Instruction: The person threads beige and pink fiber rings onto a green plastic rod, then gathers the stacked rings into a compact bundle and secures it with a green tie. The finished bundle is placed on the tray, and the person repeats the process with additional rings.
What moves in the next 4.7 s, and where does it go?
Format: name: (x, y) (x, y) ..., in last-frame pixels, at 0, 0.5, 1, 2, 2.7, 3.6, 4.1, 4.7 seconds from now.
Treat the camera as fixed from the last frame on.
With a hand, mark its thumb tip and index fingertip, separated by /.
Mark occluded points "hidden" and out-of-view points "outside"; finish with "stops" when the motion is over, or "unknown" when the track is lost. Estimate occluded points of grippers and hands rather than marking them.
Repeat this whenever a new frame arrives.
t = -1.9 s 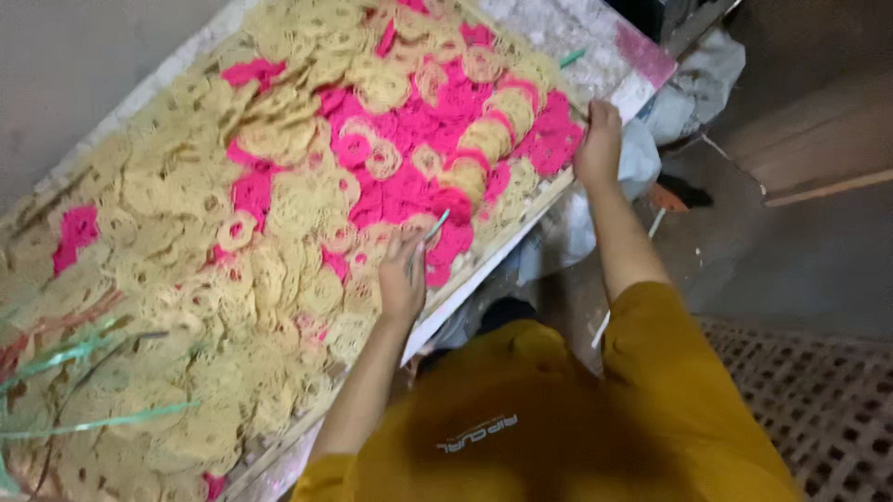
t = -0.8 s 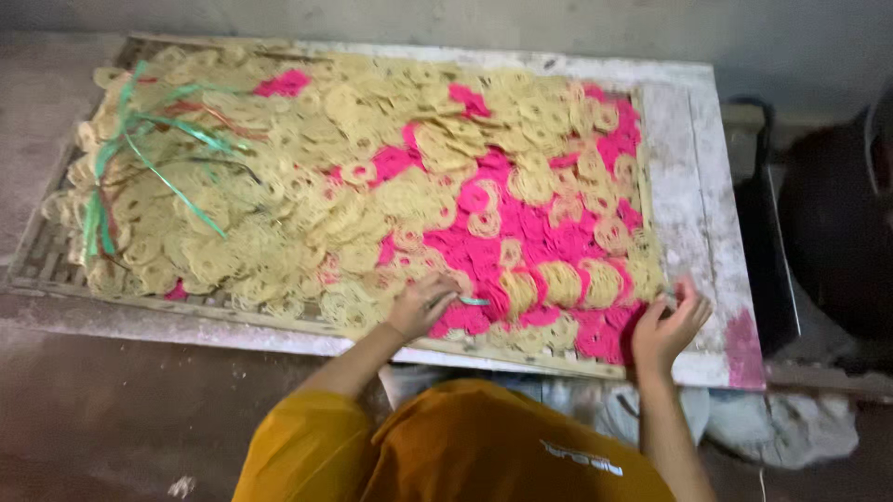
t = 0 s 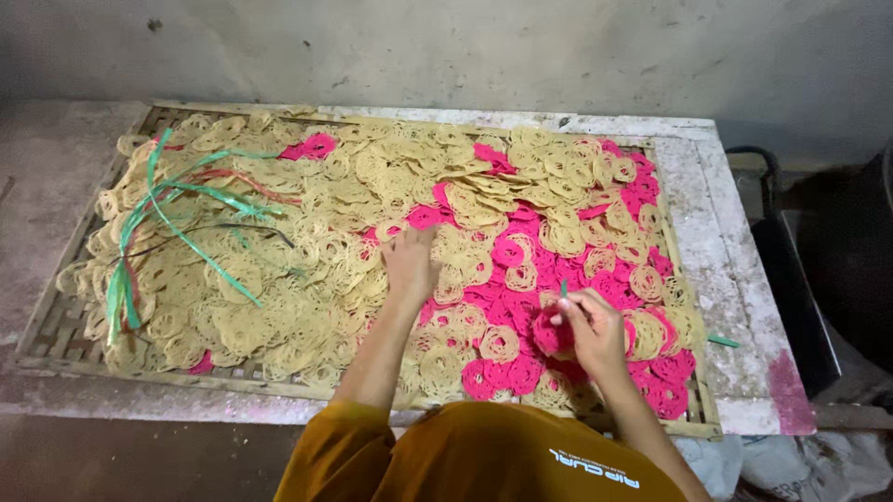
beige fiber ring: hidden (503, 291) (523, 299) (550, 332) hidden hidden hidden hidden
beige fiber ring: hidden hidden hidden (455, 260) (509, 284) (546, 327) hidden hidden
beige fiber ring: hidden hidden hidden hidden hidden (520, 279) (515, 275) (542, 294)
left hand: (441, 264)/(432, 229) (496, 277)/(503, 260) (515, 296)/(526, 276) (476, 287)/(469, 249) (498, 284)/(510, 271) (515, 288)/(548, 263) (498, 271)/(513, 266) (528, 294)/(549, 285)
right hand: (562, 302)/(555, 298) (541, 320)/(540, 317) (537, 312)/(539, 310) (574, 309)/(568, 303) (539, 305)/(537, 304) (577, 311)/(568, 305) (547, 309)/(542, 310) (545, 306)/(540, 307)

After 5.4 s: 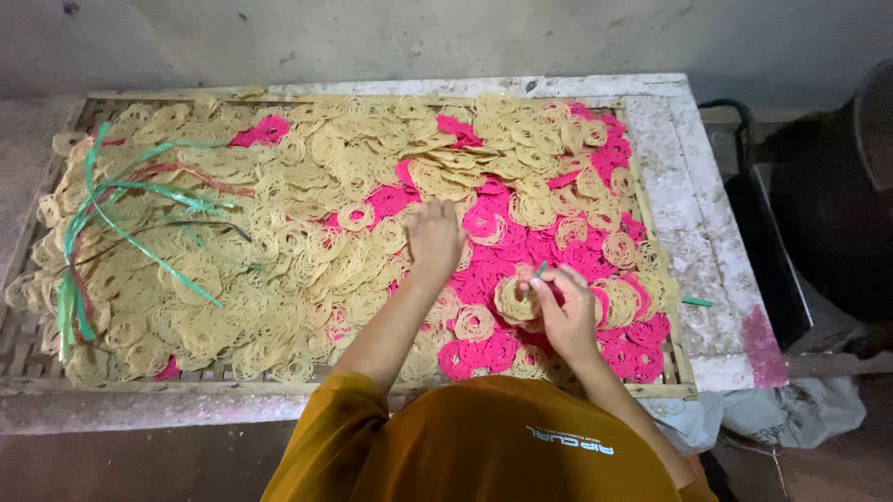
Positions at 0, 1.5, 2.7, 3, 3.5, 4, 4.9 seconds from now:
green strip threaded with beige and pink rings: (600, 301) (587, 303) (585, 303) (583, 304) (585, 304) (587, 300) (580, 303)
beige fiber ring: (435, 216) (505, 269) (502, 303) hidden hidden hidden hidden
beige fiber ring: (356, 216) (356, 216) (447, 243) (489, 258) (513, 273) (490, 301) hidden
left hand: (464, 227)/(449, 207) (494, 267)/(506, 253) (425, 231)/(436, 218) (473, 254)/(487, 242) (493, 278)/(508, 265) (485, 253)/(496, 245) (475, 226)/(479, 217)
right hand: (536, 280)/(531, 282) (506, 274)/(506, 270) (500, 280)/(501, 278) (503, 273)/(500, 271) (512, 276)/(506, 269) (531, 260)/(522, 253) (485, 284)/(480, 285)

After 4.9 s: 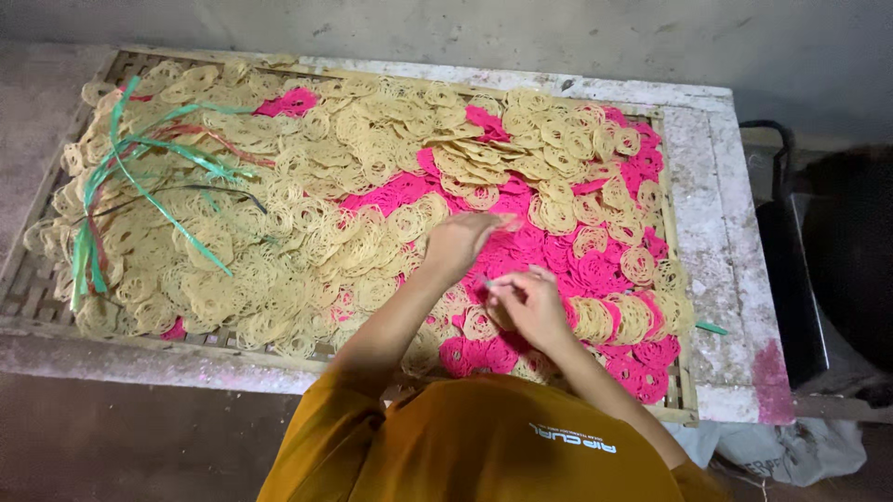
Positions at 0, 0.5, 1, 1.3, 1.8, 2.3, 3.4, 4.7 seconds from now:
beige and pink fiber ring: (505, 222) (489, 245) (506, 265) (514, 291) hidden hidden hidden hidden
beige fiber ring: hidden hidden hidden (470, 243) (473, 238) (501, 263) (505, 295) hidden
beige fiber ring: hidden hidden hidden hidden hidden hidden (391, 213) (506, 295)
left hand: (493, 227)/(498, 218) (474, 252)/(486, 240) (512, 269)/(519, 264) (466, 247)/(488, 218) (462, 234)/(478, 230) (487, 259)/(509, 247) (406, 220)/(406, 214) (499, 276)/(507, 274)
right hand: (496, 287)/(491, 288) (509, 270)/(506, 270) (522, 277)/(525, 261) (533, 270)/(529, 270) (509, 271)/(509, 270) (511, 267)/(510, 269) (508, 279)/(505, 277) (536, 279)/(540, 258)

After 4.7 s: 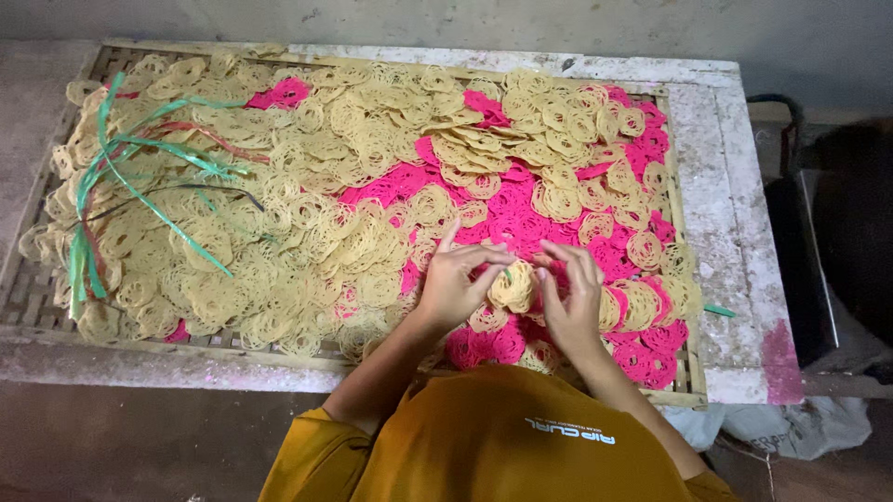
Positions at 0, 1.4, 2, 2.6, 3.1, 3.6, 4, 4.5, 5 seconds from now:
pink fiber ring: hidden (514, 249) (526, 278) (527, 285) (529, 284) (511, 278) (512, 279) hidden hidden
pink fiber ring: hidden hidden hidden (500, 201) (528, 218) (503, 228) (503, 234) (512, 261) (517, 275)
left hand: (504, 266)/(512, 264) (503, 256)/(516, 244) (530, 224)/(540, 228) (488, 214)/(488, 212) (531, 210)/(526, 195) (492, 234)/(500, 215) (493, 242)/(502, 222) (503, 256)/(512, 247) (514, 213)/(533, 189)
right hand: (542, 267)/(545, 245) (510, 256)/(507, 257) (543, 270)/(536, 267) (541, 271)/(533, 269) (543, 268)/(538, 266) (522, 251)/(515, 253) (519, 251)/(512, 255) (517, 264)/(511, 260) (532, 266)/(524, 265)

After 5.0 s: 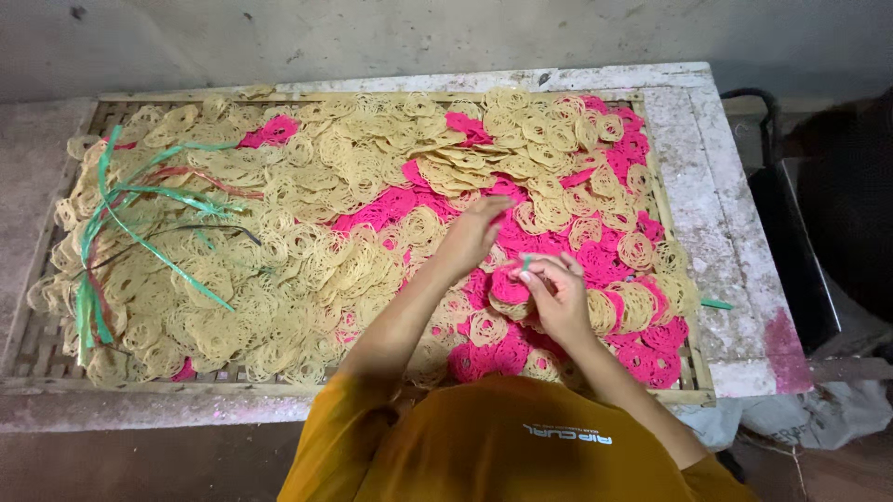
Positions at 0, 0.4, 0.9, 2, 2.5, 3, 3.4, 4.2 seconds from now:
green strip threaded with beige and pink rings: (597, 308) (600, 309) (593, 307) (589, 305) (589, 306) (549, 318) (570, 321) (573, 327)
pink fiber ring: (502, 204) (501, 205) (462, 235) (468, 243) (493, 257) (490, 300) hidden hidden
left hand: (501, 224)/(517, 199) (480, 215)/(486, 204) (444, 239)/(453, 223) (462, 244)/(465, 226) (477, 262)/(485, 247) (474, 289)/(477, 281) (536, 300)/(534, 284) (498, 316)/(496, 311)
right hand: (523, 274)/(515, 274) (522, 269)/(515, 267) (502, 266)/(496, 268) (494, 267)/(496, 265) (492, 262)/(497, 262) (642, 278)/(644, 264) (551, 314)/(551, 296) (723, 317)/(711, 303)

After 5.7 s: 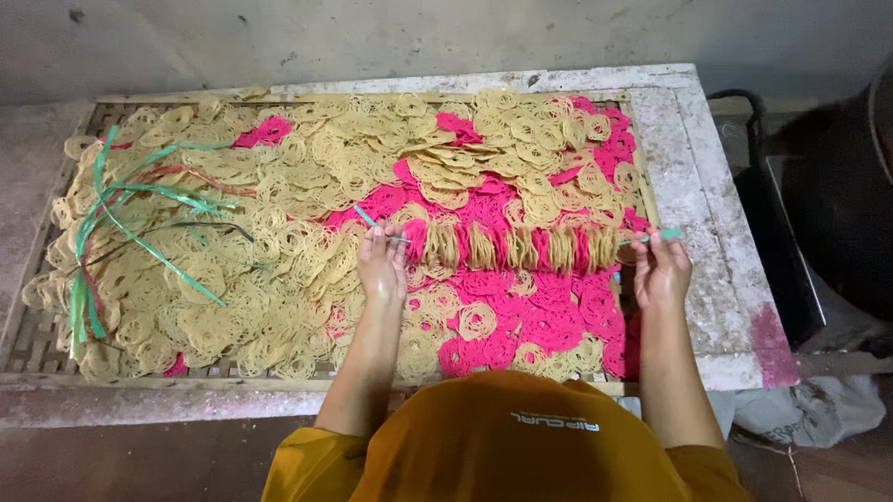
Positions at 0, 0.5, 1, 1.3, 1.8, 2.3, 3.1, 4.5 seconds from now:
green strip threaded with beige and pink rings: (511, 248) (522, 247) (511, 239) (511, 240) (511, 250) (492, 247) (513, 244) (516, 273)
left hand: (378, 228)/(385, 218) (522, 213)/(530, 217) (518, 211)/(525, 212) (518, 211)/(526, 203) (515, 229)/(523, 223) (511, 198)/(520, 193) (479, 215)/(473, 208) (531, 215)/(539, 220)
right hand: (656, 224)/(655, 220) (546, 205)/(537, 199) (548, 204)/(541, 185) (544, 197)/(542, 198) (523, 206)/(515, 190) (530, 216)/(524, 213) (550, 247)/(550, 245) (559, 209)/(554, 209)

